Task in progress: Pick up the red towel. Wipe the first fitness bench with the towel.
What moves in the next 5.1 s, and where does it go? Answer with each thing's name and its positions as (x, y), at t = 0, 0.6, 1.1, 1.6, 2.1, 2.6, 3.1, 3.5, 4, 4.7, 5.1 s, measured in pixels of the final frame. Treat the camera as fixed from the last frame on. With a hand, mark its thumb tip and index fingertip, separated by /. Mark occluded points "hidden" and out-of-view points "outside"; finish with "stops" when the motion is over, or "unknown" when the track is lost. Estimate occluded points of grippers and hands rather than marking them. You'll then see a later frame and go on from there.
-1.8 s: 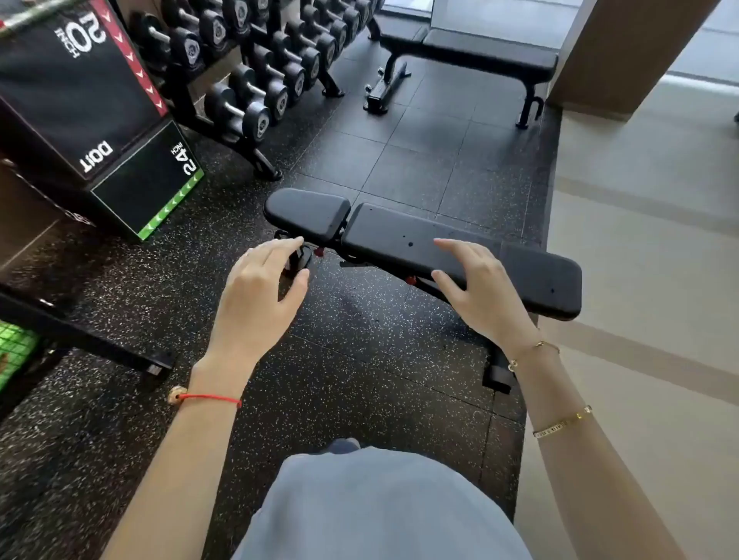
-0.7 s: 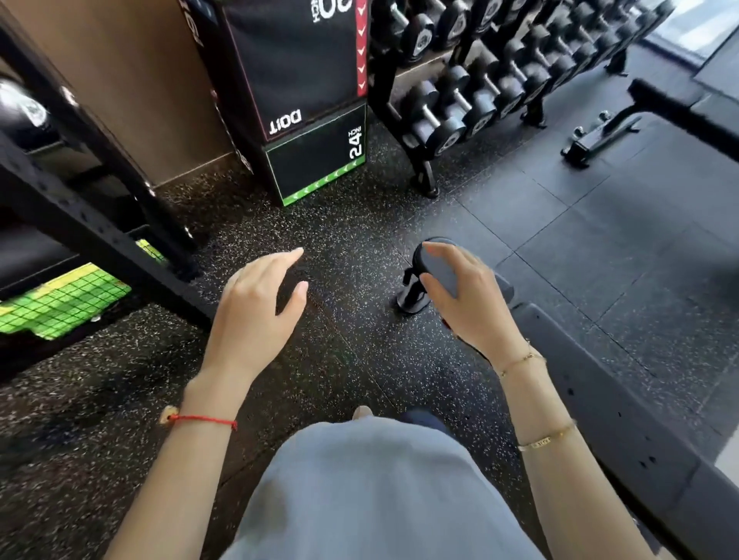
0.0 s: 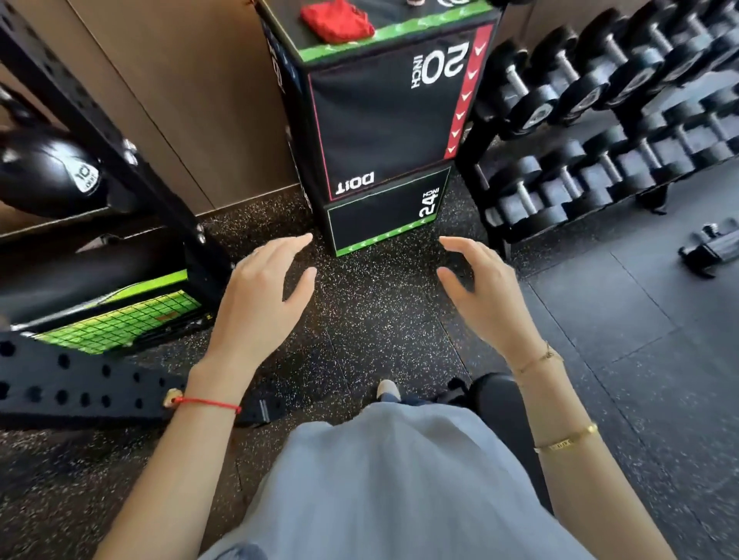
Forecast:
red towel: (337, 20) (337, 20) (337, 20) (337, 20) (334, 19) (348, 7) (363, 3) (386, 64) (412, 151) (443, 408) (509, 473)
left hand: (309, 270)/(308, 236) (295, 92)/(292, 72) (282, 10)/outside (301, 9)/outside (308, 23)/(302, 15) (311, 15)/(309, 8) (318, 14)/(323, 9) (349, 39)/(360, 36) (394, 111)/(409, 111) (442, 310)/(464, 314) (502, 364)/(523, 369)
right hand: (443, 270)/(444, 241) (386, 98)/(385, 81) (350, 13)/outside (351, 6)/outside (347, 18)/(353, 12) (353, 2)/outside outside (396, 59)/(404, 65) (420, 152)/(434, 158) (457, 419)/(476, 431) (528, 485)/(546, 499)

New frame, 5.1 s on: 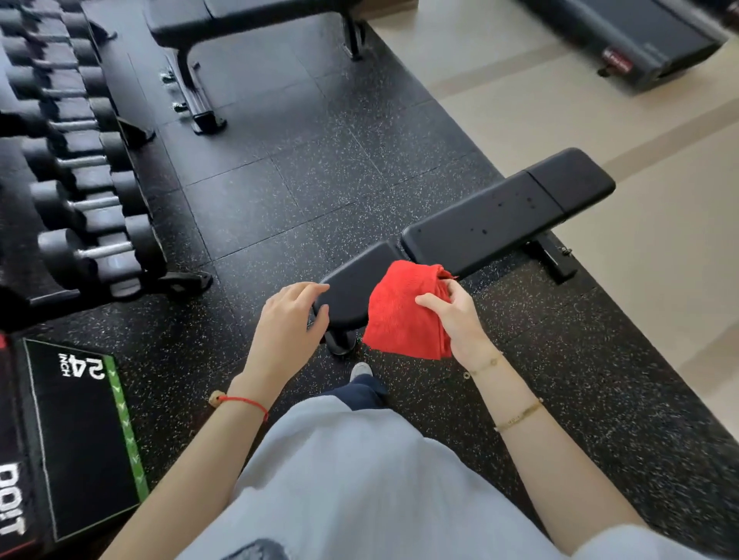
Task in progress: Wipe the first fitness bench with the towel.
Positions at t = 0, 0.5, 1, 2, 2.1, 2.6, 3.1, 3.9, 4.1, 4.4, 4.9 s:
red towel: (409, 311) (410, 256) (389, 273) (389, 272) (384, 264) (372, 265) (376, 271) (390, 284) (376, 264) (362, 297) (361, 300)
left hand: (321, 308)/(324, 290) (341, 261)/(338, 248) (345, 290)/(341, 280) (338, 297)/(329, 288) (338, 297)/(329, 288) (335, 298)/(330, 288) (335, 299)/(329, 289) (334, 301)/(330, 290) (334, 301)/(328, 289) (325, 306)/(314, 296) (325, 312)/(316, 302)
right hand: (416, 298)/(423, 285) (411, 246)/(415, 237) (388, 267)/(388, 259) (381, 279)/(373, 265) (372, 270)/(365, 256) (358, 273)/(350, 259) (363, 280)/(355, 266) (385, 293)/(373, 282) (363, 271)/(354, 258) (359, 309)/(344, 300) (356, 312)/(342, 302)

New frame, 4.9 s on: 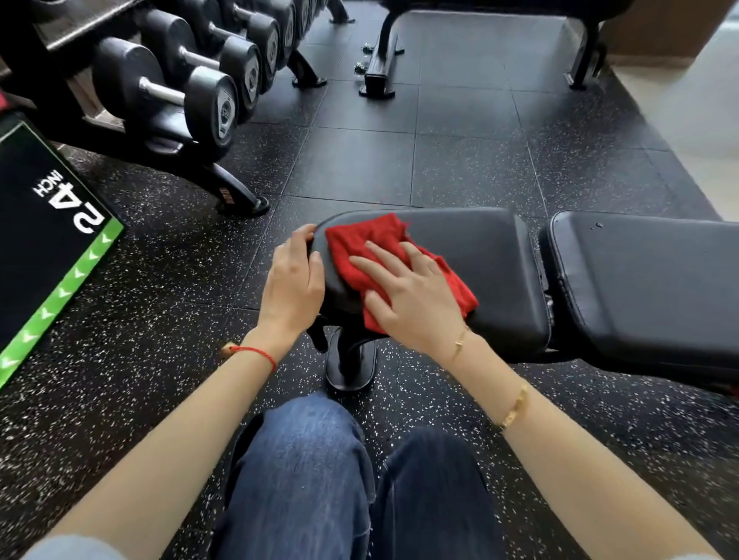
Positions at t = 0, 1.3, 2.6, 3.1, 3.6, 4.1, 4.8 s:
red towel: (395, 271) (501, 231) (494, 237) (503, 231) (507, 249) (488, 278) (498, 279)
left hand: (313, 254)/(313, 231) (373, 253)/(375, 234) stops
right hand: (370, 292)/(357, 259) (471, 229)/(474, 203) (465, 245)/(465, 215) (477, 235)/(478, 207) (485, 256)/(482, 225) (467, 291)/(457, 256) (475, 285)/(470, 252)

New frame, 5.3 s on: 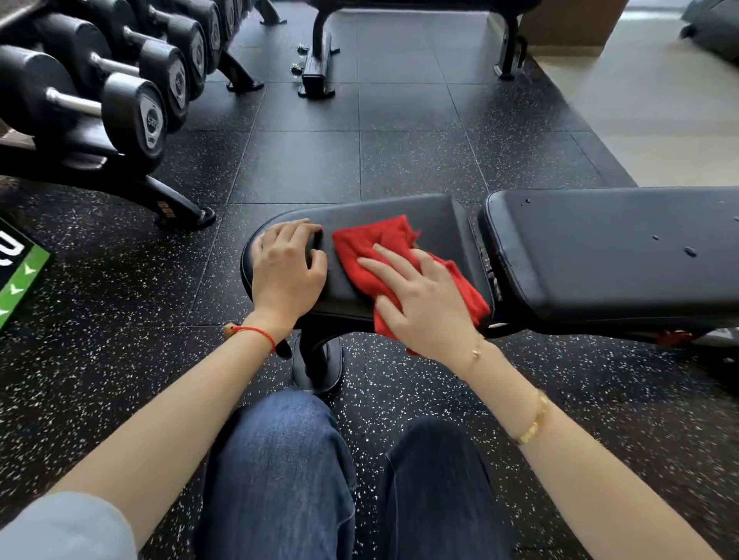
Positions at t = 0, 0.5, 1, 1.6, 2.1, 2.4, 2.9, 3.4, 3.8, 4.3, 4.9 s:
red towel: (402, 275) (388, 229) (435, 229) (515, 254) (570, 233) (546, 238) (562, 220) (579, 233) (564, 262) (568, 243) (602, 246)
left hand: (315, 250)/(316, 230) (315, 250)/(316, 230) (316, 251)/(317, 230) (338, 239)/(344, 219) (466, 257)/(464, 236) (466, 256)/(466, 236) (465, 258)/(463, 239) (463, 257)/(459, 239) (460, 260)/(456, 240) (462, 262)/(461, 240) (544, 260)/(539, 241)
right hand: (379, 297)/(365, 261) (362, 242)/(353, 213) (407, 232)/(404, 203) (493, 255)/(483, 225) (532, 231)/(537, 205) (512, 252)/(505, 219) (529, 219)/(530, 191) (544, 227)/(551, 200) (538, 271)/(538, 233) (538, 252)/(533, 215) (578, 261)/(563, 222)

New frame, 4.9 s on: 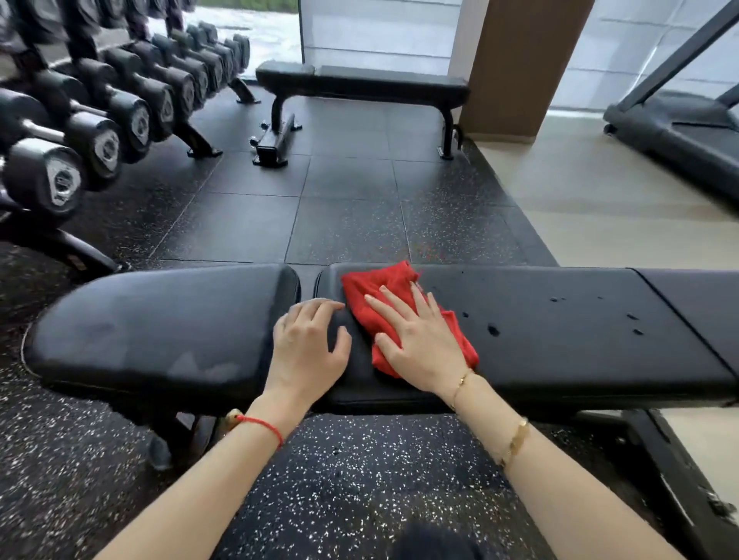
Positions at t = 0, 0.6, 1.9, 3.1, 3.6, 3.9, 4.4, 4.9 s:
red towel: (402, 318) (462, 320) (485, 317) (487, 295) (472, 290) (442, 324) (452, 319) (481, 295)
right hand: (378, 332)/(368, 293) (439, 334)/(425, 296) (460, 326)/(450, 291) (458, 303)/(452, 271) (446, 294)/(437, 265) (415, 344)/(394, 308) (423, 336)/(406, 302) (446, 300)/(437, 270)

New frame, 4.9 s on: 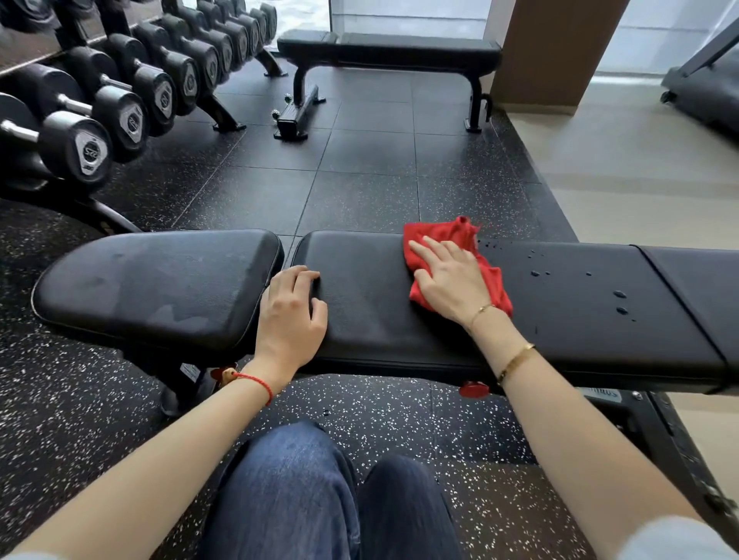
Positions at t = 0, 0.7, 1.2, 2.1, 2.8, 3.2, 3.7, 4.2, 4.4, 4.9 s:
red towel: (454, 267) (466, 271) (486, 260) (471, 292) (484, 305) (458, 284) (379, 275) (402, 276) (367, 276) (423, 273)
left hand: (313, 300)/(314, 280) (357, 303)/(357, 285) (359, 303)/(357, 284) (357, 303)/(358, 284) (354, 302)/(357, 285) (345, 297)/(350, 280) (237, 298)/(243, 283) (236, 300)/(243, 283) (236, 300)/(243, 283) (256, 294)/(263, 279)
right hand: (417, 269)/(413, 240) (433, 279)/(426, 249) (450, 257)/(448, 232) (441, 309)/(428, 275) (455, 320)/(445, 282) (416, 287)/(423, 251) (342, 283)/(337, 249) (370, 283)/(365, 250) (329, 287)/(323, 252) (386, 275)/(386, 243)

